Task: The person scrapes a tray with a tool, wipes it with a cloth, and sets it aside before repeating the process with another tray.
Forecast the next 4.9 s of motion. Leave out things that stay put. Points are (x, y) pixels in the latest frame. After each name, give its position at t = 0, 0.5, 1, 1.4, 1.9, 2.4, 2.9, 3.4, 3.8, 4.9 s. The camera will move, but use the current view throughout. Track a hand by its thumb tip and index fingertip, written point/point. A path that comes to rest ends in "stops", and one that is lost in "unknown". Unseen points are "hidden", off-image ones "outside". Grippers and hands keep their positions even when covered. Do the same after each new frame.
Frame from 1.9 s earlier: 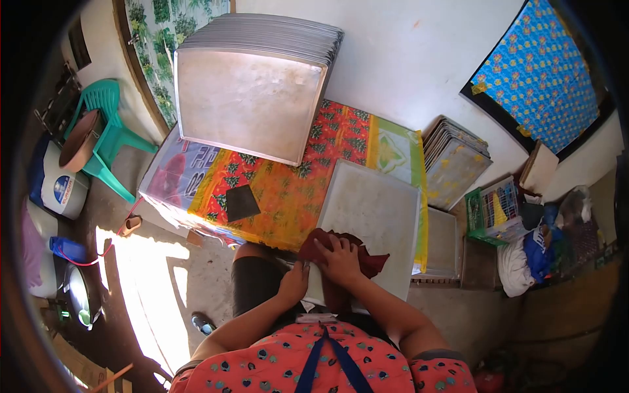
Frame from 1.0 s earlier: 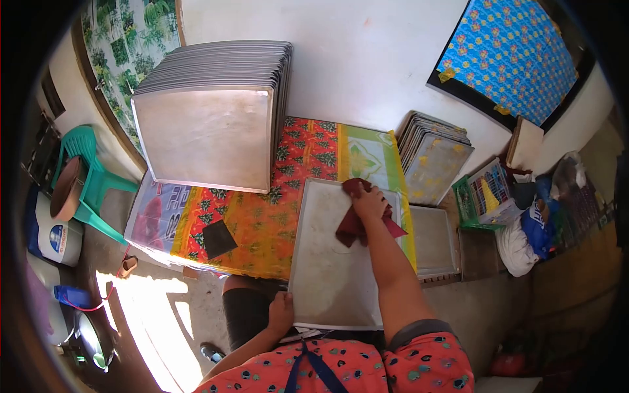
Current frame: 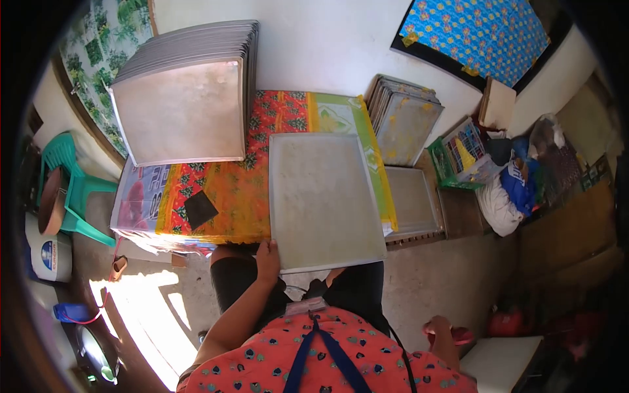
dark red cloth: (452, 335) (408, 218) (330, 204) (274, 194) (283, 255) (440, 278) (420, 214) (326, 203) (323, 179) (280, 145)
metal baking tray: (323, 199) (322, 198) (315, 192) (317, 189) (321, 195) (316, 192) (314, 190) (315, 187) (318, 179) (314, 189)
left hand: (274, 238)/(275, 243) (277, 249)/(280, 260) (280, 253)/(282, 263) (280, 254)/(279, 262) (259, 244)/(273, 241) (262, 242)/(266, 250) (232, 255)/(214, 235) (323, 231)/(316, 190) (350, 202)/(352, 179) (309, 151)/(298, 134)
right hand: (432, 327)/(433, 321) (424, 203)/(422, 192) unknown

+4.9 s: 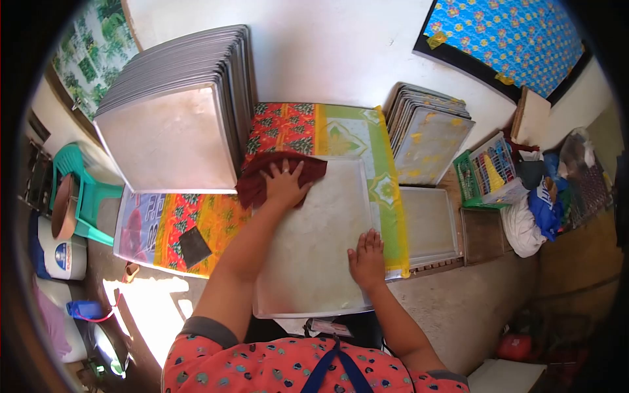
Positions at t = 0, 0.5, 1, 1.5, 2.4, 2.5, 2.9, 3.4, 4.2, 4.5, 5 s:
dark red cloth: (278, 177) (311, 157) (309, 303) (367, 298) (284, 180) (305, 174) (358, 265) (398, 315) (384, 306) (332, 301) (359, 231)
metal baking tray: (314, 233) (312, 234) (306, 240) (298, 268) (300, 238) (300, 241) (303, 244) (308, 249) (309, 240) (310, 240) (300, 237)
left hand: (311, 185)/(299, 162) (340, 173)/(338, 152) (323, 334)/(335, 323) (334, 306)/(343, 273) (291, 272)/(279, 244) (291, 271)/(278, 243) (292, 270)/(278, 244) (253, 281)/(243, 268) (254, 298)/(265, 297) (260, 300)/(263, 301) (257, 300)/(258, 309)
right hand: (351, 252)/(365, 235) (350, 250)/(363, 234) (359, 247)/(363, 232) (359, 301)/(378, 270) (266, 187)/(267, 167) (286, 176)/(292, 156) (346, 269)/(350, 251) (402, 315)/(412, 291) (382, 315)/(377, 302) (332, 308)/(328, 290) (354, 230)/(360, 217)

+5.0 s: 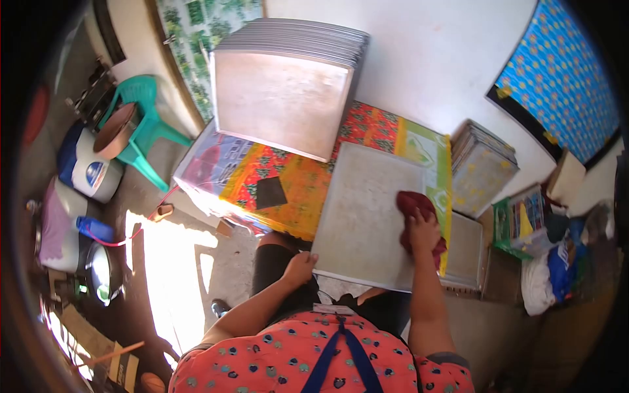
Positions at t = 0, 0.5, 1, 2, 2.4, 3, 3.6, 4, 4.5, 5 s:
dark red cloth: (420, 224) (348, 263) (350, 247) (350, 247) (355, 248) stops
dark square scraper: (270, 193) (270, 193) (270, 193) (400, 257) (399, 248) (397, 238) (412, 200) (397, 236) (397, 232) (400, 201)
left hand: (318, 256)/(313, 266) (314, 244)/(313, 256) (285, 226)/(277, 191) (393, 259)/(397, 248) (374, 249)/(372, 223) stops
right hand: (416, 222)/(423, 213) (337, 276)/(334, 262) (384, 264)/(394, 247) (413, 259)/(412, 253) (404, 255)/(401, 239) (401, 245)/(397, 231) (411, 203)/(406, 191) (397, 241)/(394, 227) (396, 239)/(393, 225) (401, 207)/(396, 195)

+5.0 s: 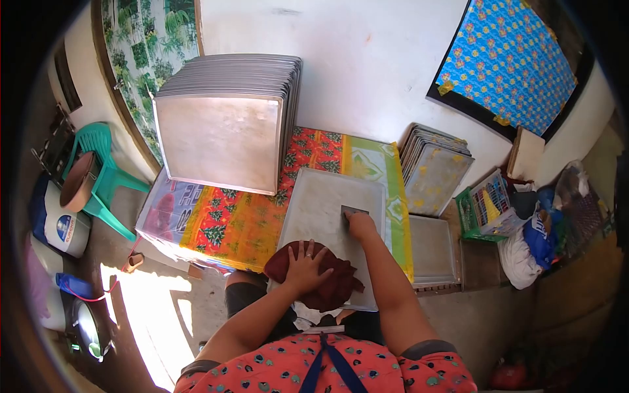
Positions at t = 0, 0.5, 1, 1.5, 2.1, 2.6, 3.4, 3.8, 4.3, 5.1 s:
dark square scraper: (354, 216) (347, 231) (330, 237) (321, 222) (377, 224) (373, 271) (356, 268) (356, 266) (367, 269) (360, 221)
right hand: (352, 224)/(346, 213) (347, 238)/(339, 226) (327, 243)/(322, 232) (315, 221)/(312, 213) (376, 231)/(370, 218) (383, 287)/(377, 267) (360, 273)/(357, 260) (364, 274)/(356, 258) (376, 281)/(370, 261) (365, 225)/(360, 215)

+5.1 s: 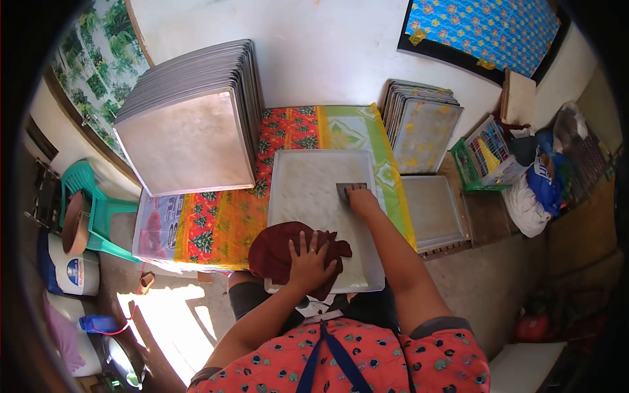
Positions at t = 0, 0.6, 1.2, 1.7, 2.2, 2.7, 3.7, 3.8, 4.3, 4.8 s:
dark square scraper: (351, 194) (348, 200) (368, 195) (367, 194) (368, 192) (367, 191) (366, 192) (366, 192) (370, 187) (366, 203)
right hand: (354, 199)/(348, 189) (353, 205)/(346, 195) (364, 200)/(356, 189) (363, 198)/(357, 191) (363, 197)/(357, 189) (362, 195)/(357, 189) (362, 194)/(357, 189) (362, 195)/(357, 189) (362, 190)/(360, 185) (358, 209)/(355, 198)

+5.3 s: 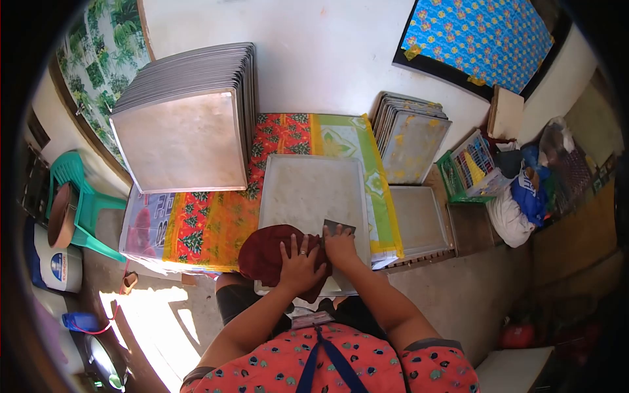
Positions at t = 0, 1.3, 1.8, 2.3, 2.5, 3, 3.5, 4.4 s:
dark square scraper: (339, 233) (341, 226) (343, 226) (343, 226) (343, 226) (343, 226) (343, 225) (321, 226)
right hand: (331, 240)/(328, 226) (333, 244)/(331, 217) (337, 249)/(331, 219) (336, 247)/(331, 220) (336, 246)/(331, 219) (335, 240)/(331, 220) (334, 238)/(331, 218) (316, 233)/(312, 219)

